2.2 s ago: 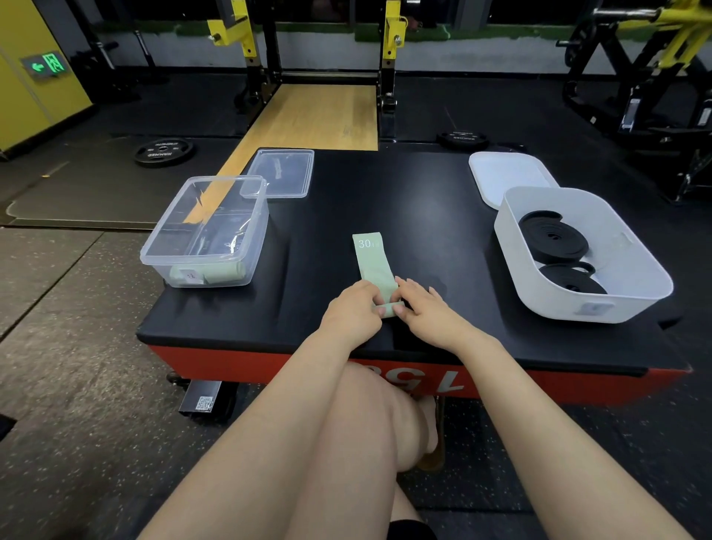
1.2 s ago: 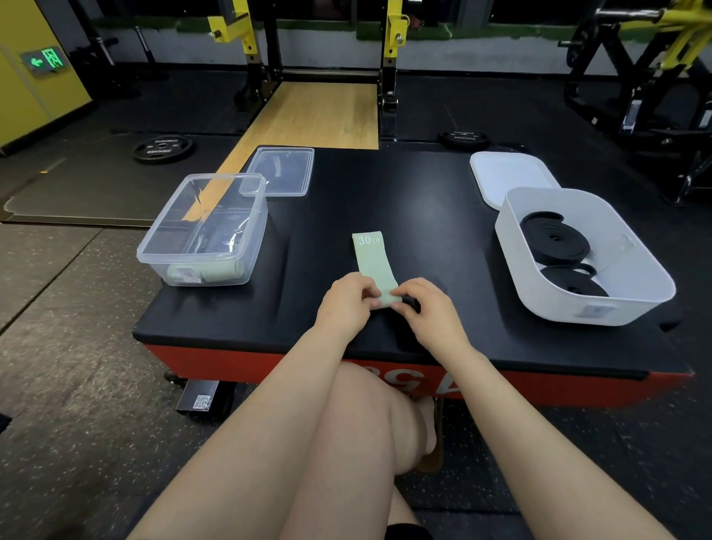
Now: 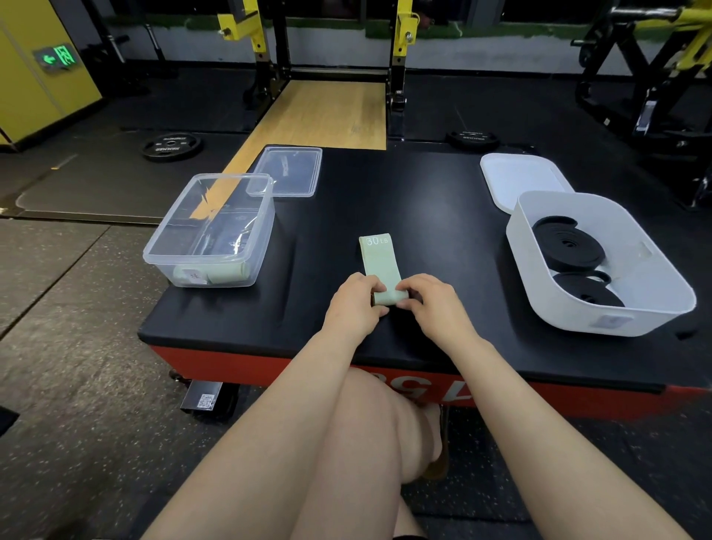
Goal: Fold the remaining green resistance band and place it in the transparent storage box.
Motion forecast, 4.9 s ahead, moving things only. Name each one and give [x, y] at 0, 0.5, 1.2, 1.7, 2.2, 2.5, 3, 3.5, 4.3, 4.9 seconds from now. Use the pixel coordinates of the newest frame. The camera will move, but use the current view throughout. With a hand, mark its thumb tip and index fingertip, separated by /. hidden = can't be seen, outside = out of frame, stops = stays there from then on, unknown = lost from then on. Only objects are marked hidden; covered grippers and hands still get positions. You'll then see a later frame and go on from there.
green resistance band: [382, 269] [388, 286] [388, 287] [388, 287] [387, 283] [387, 280] [389, 276] [390, 274] [389, 268] [386, 264]
left hand: [382, 306]/[381, 286] [391, 328]/[386, 309] [393, 315]/[389, 310] [383, 293]/[380, 291] [385, 302]/[385, 290] [384, 292]/[382, 281] [379, 294]/[383, 283] [382, 283]/[383, 276] [381, 274]/[381, 261] [380, 263]/[376, 258]
right hand: [403, 299]/[399, 286] [404, 320]/[399, 306] [403, 318]/[400, 306] [402, 303]/[397, 298] [401, 295]/[398, 292] [399, 298]/[397, 283] [398, 286]/[398, 274] [397, 288]/[399, 276] [396, 277]/[397, 266] [395, 258]/[393, 251]

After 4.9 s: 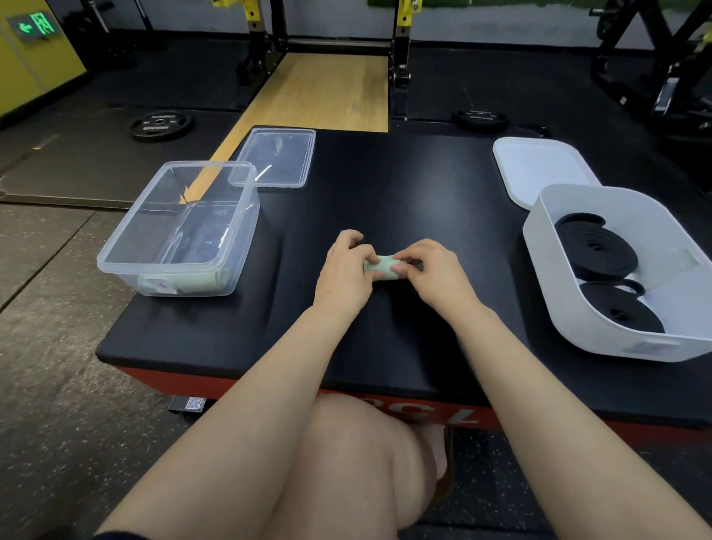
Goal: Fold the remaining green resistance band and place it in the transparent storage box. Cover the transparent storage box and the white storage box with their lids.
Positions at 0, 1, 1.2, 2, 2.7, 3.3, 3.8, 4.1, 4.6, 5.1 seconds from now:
green resistance band: [385, 267] [324, 226] [256, 212] [180, 261] stops
transparent plastic lid: [275, 157] [275, 157] [275, 157] [275, 157] [275, 157] [275, 157] [276, 159] [270, 112] [195, 144] [209, 217]
left hand: [378, 269]/[374, 263] [311, 224]/[316, 208] [242, 207]/[248, 197] [156, 238]/[167, 248] [170, 249]/[186, 226] [211, 131]/[221, 131] [237, 158]/[235, 160] [216, 118]/[227, 121] [132, 118]/[149, 125] [131, 197]/[141, 174]
right hand: [395, 263]/[393, 254] [331, 226]/[320, 208] [257, 207]/[251, 195] [196, 246]/[180, 246] [173, 228]/[186, 224] [275, 138]/[283, 148] [305, 164]/[309, 159] [291, 137]/[289, 126] [248, 122]/[238, 113] [217, 184]/[220, 175]

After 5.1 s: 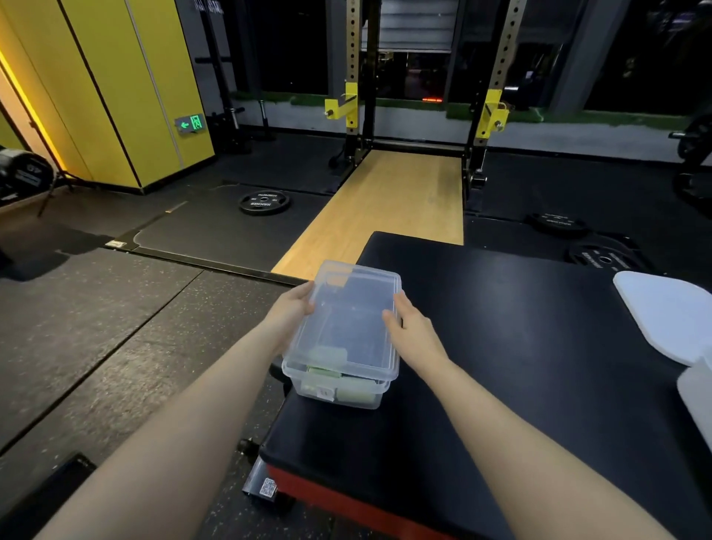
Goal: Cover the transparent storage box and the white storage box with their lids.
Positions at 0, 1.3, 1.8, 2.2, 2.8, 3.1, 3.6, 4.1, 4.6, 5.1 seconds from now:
white plastic lid: [670, 315] [670, 315] [670, 315] [657, 322] [663, 316] [674, 286] [693, 240] [701, 372] outside outside
left hand: [308, 307]/[313, 284] [454, 293]/[453, 276] [634, 310]/[626, 297] [659, 325]/[655, 324] [658, 318]/[652, 309] [664, 288]/[678, 285] [685, 241]/[693, 268] outside outside outside
right hand: [385, 308]/[381, 296] [513, 306]/[518, 289] outside outside outside outside outside outside outside outside

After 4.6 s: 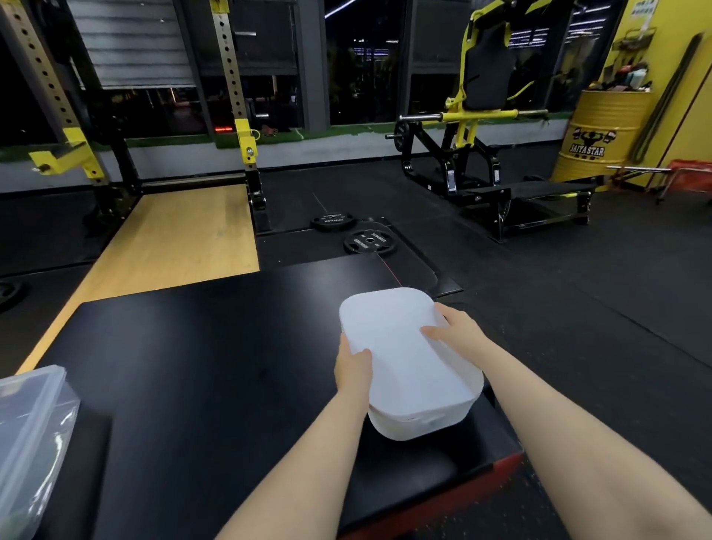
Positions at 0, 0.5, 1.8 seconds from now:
left hand: [363, 355]/[360, 334] [362, 357]/[357, 337] [379, 358]/[351, 333]

